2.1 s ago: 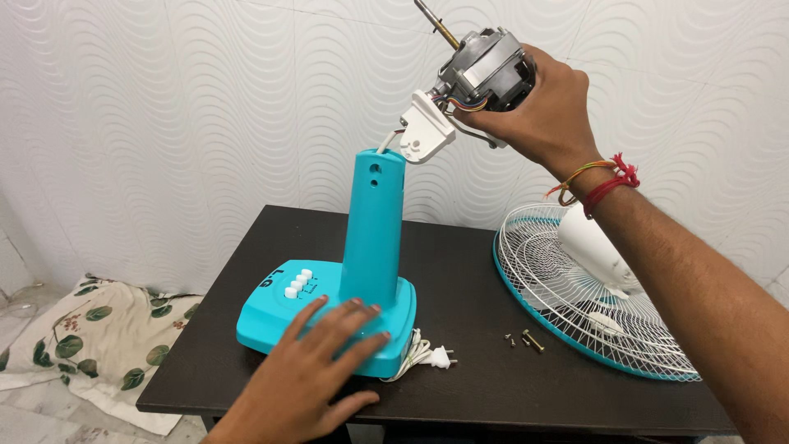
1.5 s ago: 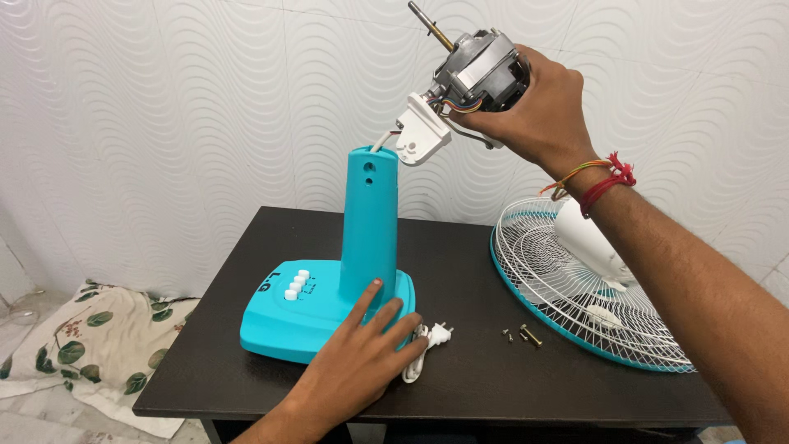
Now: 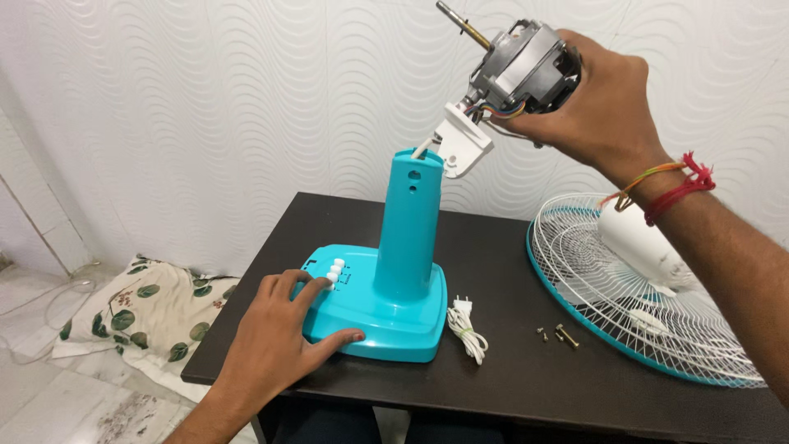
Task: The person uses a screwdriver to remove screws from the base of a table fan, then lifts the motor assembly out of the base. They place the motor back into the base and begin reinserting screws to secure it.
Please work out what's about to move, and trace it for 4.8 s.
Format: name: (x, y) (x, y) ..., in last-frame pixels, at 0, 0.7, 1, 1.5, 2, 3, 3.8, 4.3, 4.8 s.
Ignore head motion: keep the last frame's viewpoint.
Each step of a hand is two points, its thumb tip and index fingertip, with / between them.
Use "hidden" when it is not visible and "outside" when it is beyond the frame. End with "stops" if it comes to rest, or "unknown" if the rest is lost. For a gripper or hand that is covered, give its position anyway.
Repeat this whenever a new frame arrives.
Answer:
grey fan motor with white bracket: (524, 69) (525, 76) (526, 76) (524, 77) (524, 80) (517, 40) (482, 40) (480, 37) (471, 34)
left hand: (361, 338)/(325, 281) (361, 339)/(332, 269) (361, 341)/(332, 273) (367, 340)/(337, 269) (427, 376)/(437, 345) (451, 258)/(441, 229) (439, 216)/(409, 166) (445, 175)/(426, 123) (472, 120)/(468, 133)
right hand: (501, 117)/(526, 64) (502, 125)/(528, 62) (501, 123)/(530, 56) (501, 126)/(528, 60) (502, 133)/(535, 56) (506, 86)/(542, 7) (471, 98)/outside (469, 101)/outside (465, 90)/(481, 4)

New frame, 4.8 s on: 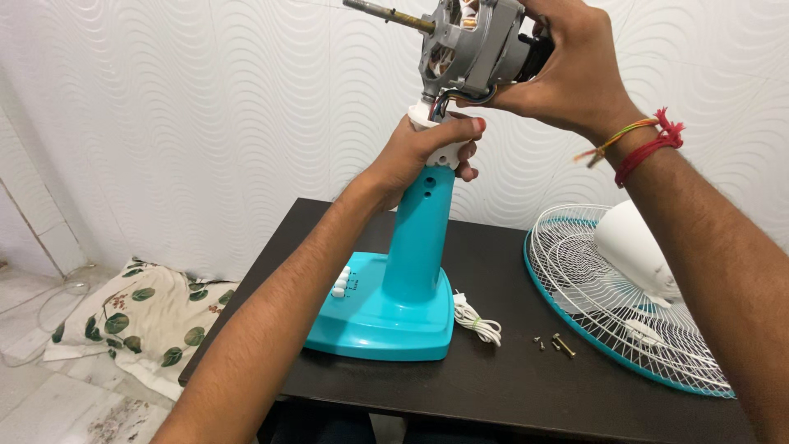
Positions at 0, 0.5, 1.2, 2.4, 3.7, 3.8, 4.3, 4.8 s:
grey fan motor with white bracket: (481, 44) (474, 47) (463, 42) (463, 55) (456, 71) stops
green screwdriver: hidden hidden hidden hidden hidden hidden (589, 177) (486, 283)
left hand: (480, 127)/(475, 140) (465, 122)/(481, 125) (450, 117)/(467, 132) (445, 132)/(459, 140) (435, 124)/(457, 147) (433, 131)/(458, 149) (430, 133)/(456, 150) (430, 138)/(455, 152)
right hand: (472, 99)/(492, 16) (479, 94)/(486, 20) (461, 94)/(475, 13) (460, 102)/(477, 6) (451, 115)/(459, 24) (450, 116)/(457, 10) (515, 184)/(543, 159) (466, 282)/(479, 267)

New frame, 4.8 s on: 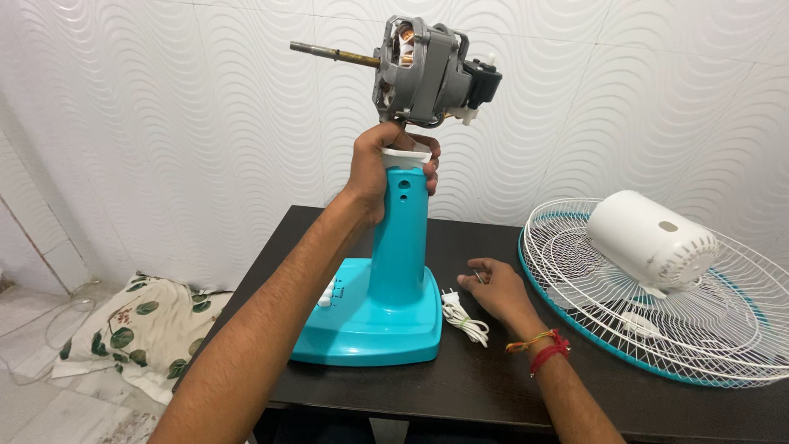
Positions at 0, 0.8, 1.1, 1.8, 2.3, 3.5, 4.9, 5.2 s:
grey fan motor with white bracket: (429, 72) (402, 67) (403, 64) (398, 68) stops
green screwdriver: (481, 279) (460, 279) (470, 290) stops
left hand: (407, 140)/(435, 151) (395, 136)/(420, 140) (395, 134)/(417, 139) (390, 127)/(417, 134) (391, 133)/(414, 136) (394, 131)/(416, 134) stops
right hand: (460, 279)/(474, 263) (456, 284)/(451, 263) (474, 304)/(474, 288) (558, 346)/(568, 341) (564, 343)/(569, 342) (543, 327)/(547, 323) (549, 312)/(549, 306) (544, 311)/(544, 304)

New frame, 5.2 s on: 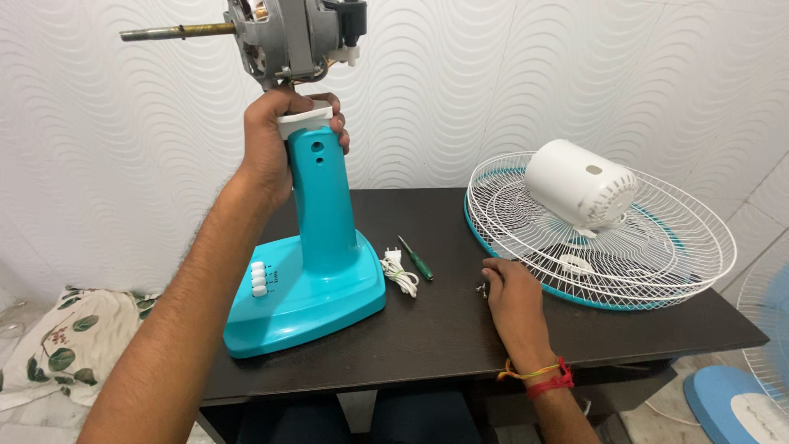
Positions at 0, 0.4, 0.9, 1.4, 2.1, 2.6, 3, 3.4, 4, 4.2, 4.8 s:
grey fan motor with white bracket: (293, 35) (293, 33) (291, 34) (297, 37) (293, 52) (291, 52) (291, 52) (291, 52) (287, 47) (288, 48) (297, 37)
right hand: (488, 268)/(488, 262) (489, 263)/(483, 262) (451, 257)/(451, 251) (440, 256)/(431, 281) (425, 264)/(420, 276) (427, 269)/(424, 276) (425, 267)/(422, 273) (438, 266)/(431, 270) (423, 252)/(427, 249) (423, 255)/(426, 253) (406, 256)/(405, 251)

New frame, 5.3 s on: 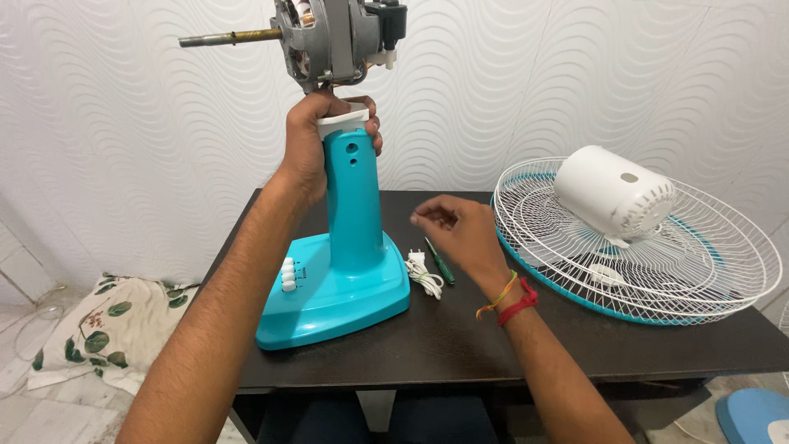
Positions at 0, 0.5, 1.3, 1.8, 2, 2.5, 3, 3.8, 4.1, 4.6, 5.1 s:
grey fan motor with white bracket: (337, 39) (335, 37) (339, 35) (336, 35) (340, 33) (348, 34) (377, 45) (355, 39) (344, 36) (347, 35) (350, 34)
small metal nut: (413, 221) (350, 151) (351, 150) hidden hidden hidden hidden hidden hidden hidden (352, 151)
left hand: (344, 106)/(371, 113) (338, 106)/(372, 110) (342, 106)/(373, 113) (341, 109)/(373, 112) (342, 107)/(376, 112) (347, 103)/(348, 104) (332, 142)/(328, 79) (310, 91)/(331, 85) (305, 94)/(326, 82) (314, 92)/(333, 82) (314, 92)/(333, 84)
right hand: (416, 220)/(419, 211) (355, 157)/(353, 145) (354, 152)/(358, 144) (354, 149)/(386, 113) (356, 151)/(381, 81) (356, 148)/(357, 105) (353, 153)/(354, 113) (354, 154)/(350, 117) (356, 152)/(348, 111) (351, 151)/(352, 103) (354, 154)/(359, 147)

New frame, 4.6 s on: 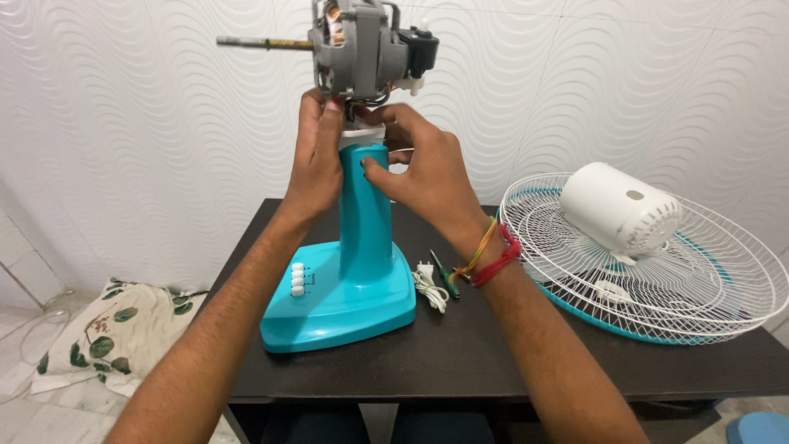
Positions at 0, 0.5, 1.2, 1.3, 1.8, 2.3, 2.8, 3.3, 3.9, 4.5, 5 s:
grey fan motor with white bracket: (366, 49) (369, 49) (368, 50) (369, 51) (365, 50) (350, 49) (365, 50) stops
long brass bolt: (465, 273) (465, 273) (465, 273) (465, 273) (465, 273) (461, 273) (441, 202) (400, 130) hidden hidden hidden
left hand: (332, 103)/(351, 93) (332, 103)/(351, 96) (358, 152)/(344, 92) (359, 159)/(345, 91) (363, 165)/(337, 89) stops
right hand: (367, 161)/(369, 114) (370, 164)/(375, 157) (373, 175)/(376, 166) (374, 177)/(378, 166) (463, 217)/(457, 209) (466, 278)/(467, 272) (443, 201)/(436, 201) (404, 128)/(400, 123) (393, 131)/(389, 127) (396, 125)/(389, 128) (381, 135)/(373, 131)

